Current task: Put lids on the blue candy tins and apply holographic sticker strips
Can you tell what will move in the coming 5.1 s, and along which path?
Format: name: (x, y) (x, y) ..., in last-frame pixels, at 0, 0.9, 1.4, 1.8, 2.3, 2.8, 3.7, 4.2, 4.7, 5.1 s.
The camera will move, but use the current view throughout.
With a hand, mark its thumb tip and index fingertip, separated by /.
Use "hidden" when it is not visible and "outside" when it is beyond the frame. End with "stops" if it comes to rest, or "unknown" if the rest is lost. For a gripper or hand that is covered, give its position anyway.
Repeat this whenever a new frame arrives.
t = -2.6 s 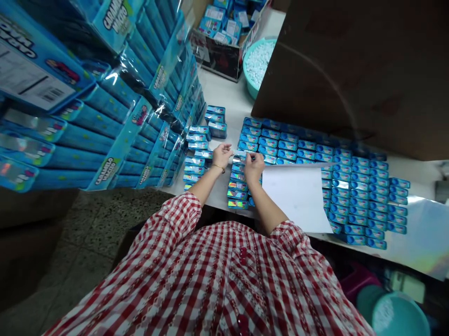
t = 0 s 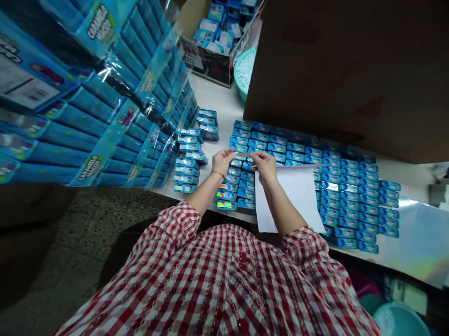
white-backed holographic sticker sheet: (288, 198) (288, 198) (288, 198) (284, 201) (296, 201) (296, 195) (296, 195) (296, 195) (292, 198) (300, 201)
holographic sticker strip: (243, 154) (234, 147) hidden hidden hidden hidden hidden hidden hidden hidden
holographic sticker strip: hidden hidden hidden hidden (291, 178) (269, 153) (234, 138) (234, 145) hidden hidden
left hand: (237, 150)/(234, 149) (229, 145)/(228, 141) (241, 140)/(244, 139) (271, 176)/(270, 169) (278, 170)/(277, 171) (256, 146)/(259, 148) (228, 138)/(228, 129) (225, 137)/(227, 133) (283, 172)/(280, 164) (286, 171)/(286, 170)
right hand: (250, 152)/(251, 155) (241, 147)/(241, 147) (259, 147)/(256, 142) (289, 176)/(286, 172) (294, 176)/(288, 174) (278, 150)/(277, 153) (242, 138)/(241, 140) (243, 145)/(240, 139) (297, 175)/(294, 174) (300, 171)/(294, 165)

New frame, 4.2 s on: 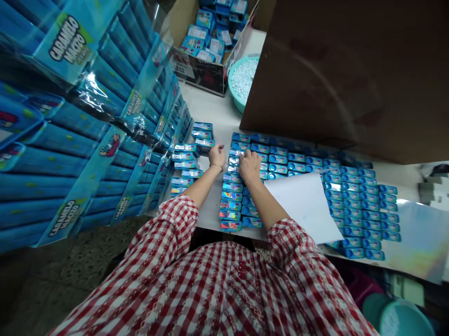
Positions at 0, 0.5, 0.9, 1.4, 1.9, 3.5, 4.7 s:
white-backed holographic sticker sheet: (303, 207) (299, 213) (307, 214) (312, 217) (311, 210) (311, 210) (313, 216)
holographic sticker strip: hidden hidden hidden (317, 188) (279, 170) (238, 152) (237, 156)
left hand: (224, 150)/(226, 146) (288, 186)/(284, 176) (290, 184)/(290, 183) (287, 184)/(286, 185) (271, 170)/(268, 165) (229, 145)/(230, 141) (294, 182)/(291, 183)
right hand: (244, 160)/(240, 153) (302, 188)/(299, 187) (304, 183)/(297, 177) (319, 193)/(314, 192) (288, 172)/(287, 175) (248, 152)/(243, 149) (310, 186)/(304, 184)

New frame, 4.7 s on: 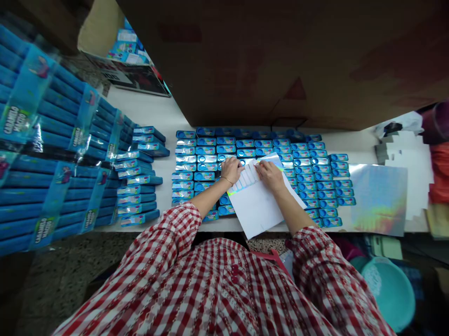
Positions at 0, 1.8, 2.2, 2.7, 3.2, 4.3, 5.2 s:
white-backed holographic sticker sheet: (262, 197) (254, 190) stops
row of blue candy tins: (183, 174) (183, 174) (183, 174) (184, 176) (185, 175) (157, 172) (158, 173)
blue candy tin: (182, 224) (182, 224) (182, 224) (182, 224) (182, 224) (173, 228) (149, 225)
left hand: (243, 168)/(241, 169) (173, 138)/(170, 134) (177, 134)/(175, 130) (193, 144)/(194, 133) (192, 146)/(192, 133) (157, 182)/(155, 168) (144, 219)/(151, 221)
right hand: (259, 169)/(256, 167) (185, 136)/(189, 139) (189, 133)/(190, 135) (177, 175)/(183, 162) (163, 205)/(175, 182) (174, 221)/(164, 212) (149, 230)/(154, 229)

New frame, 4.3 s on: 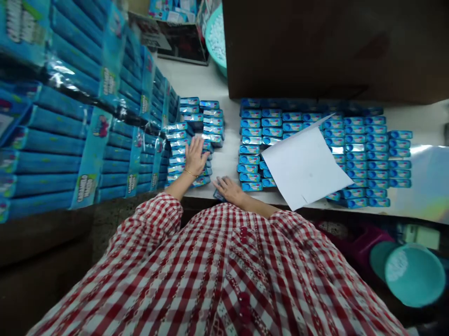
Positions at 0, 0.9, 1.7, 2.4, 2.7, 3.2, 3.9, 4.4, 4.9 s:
white-backed holographic sticker sheet: (306, 165) (306, 165) (306, 165) (328, 178) (334, 177) (326, 167) stops
holographic sticker strip: hidden hidden hidden hidden hidden (351, 146) (254, 183) (247, 186) (249, 187)
blue candy tin: (220, 196) (199, 192) (206, 188) stops
left hand: (208, 153)/(204, 140) (195, 187)/(199, 189) (190, 190)/(199, 196) (329, 155)/(320, 159) (330, 149)/(321, 155) (311, 141)/(309, 144) (252, 183)/(248, 176) (240, 184)/(237, 178) (239, 171)/(238, 167)
right hand: (220, 190)/(211, 182) (203, 195)/(205, 196) (249, 163)/(242, 153) (332, 179)/(319, 175) (342, 152)/(330, 144) (363, 153)/(354, 154) (267, 183)/(266, 183) (253, 186)/(252, 187) (263, 193)/(256, 187)

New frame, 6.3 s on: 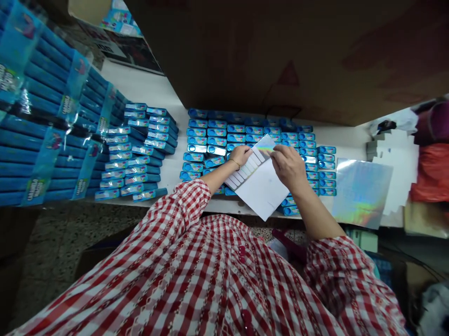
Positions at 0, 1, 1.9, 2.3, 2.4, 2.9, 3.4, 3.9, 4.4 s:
holographic sticker strip: (266, 149) (240, 165) (190, 184) (189, 185) (189, 185) hidden hidden hidden hidden
holographic sticker strip: hidden hidden hidden hidden hidden hidden hidden (274, 152) (233, 166)
left hand: (253, 152)/(251, 158) (229, 158)/(234, 157) (183, 182)/(182, 175) (174, 178)/(175, 175) (175, 172)/(177, 169) (243, 153)/(241, 150) (252, 153)/(253, 153) (252, 152)/(253, 153) (225, 159)/(228, 155)
right hand: (270, 155)/(266, 153) (247, 166)/(248, 167) (194, 184)/(195, 185) (199, 191)/(193, 185) (199, 190)/(194, 184) (247, 173)/(242, 169) (269, 152)/(265, 145) (275, 157)/(272, 158) (240, 168)/(242, 170)

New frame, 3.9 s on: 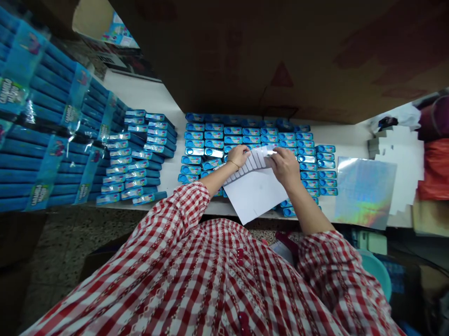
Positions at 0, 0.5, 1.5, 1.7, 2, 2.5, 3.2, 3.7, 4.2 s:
holographic sticker strip: (269, 152) (228, 167) (186, 178) (184, 179) hidden hidden hidden hidden (184, 178)
holographic sticker strip: hidden hidden hidden hidden hidden hidden (273, 157) (207, 171) (184, 169)
left hand: (249, 153)/(250, 154) (221, 160)/(224, 157) (180, 177)/(179, 171) (173, 172)/(174, 169) (205, 150)/(209, 149) (253, 154)/(253, 152) (253, 155)/(255, 152) (200, 167)/(201, 160) (178, 169)/(175, 163)
right hand: (271, 158)/(269, 158) (234, 169)/(237, 171) (193, 179)/(195, 176) (196, 187)/(192, 180) (225, 160)/(220, 150) (255, 173)/(247, 168) (276, 163)/(272, 163) (212, 170)/(214, 170) (192, 168)/(192, 170)

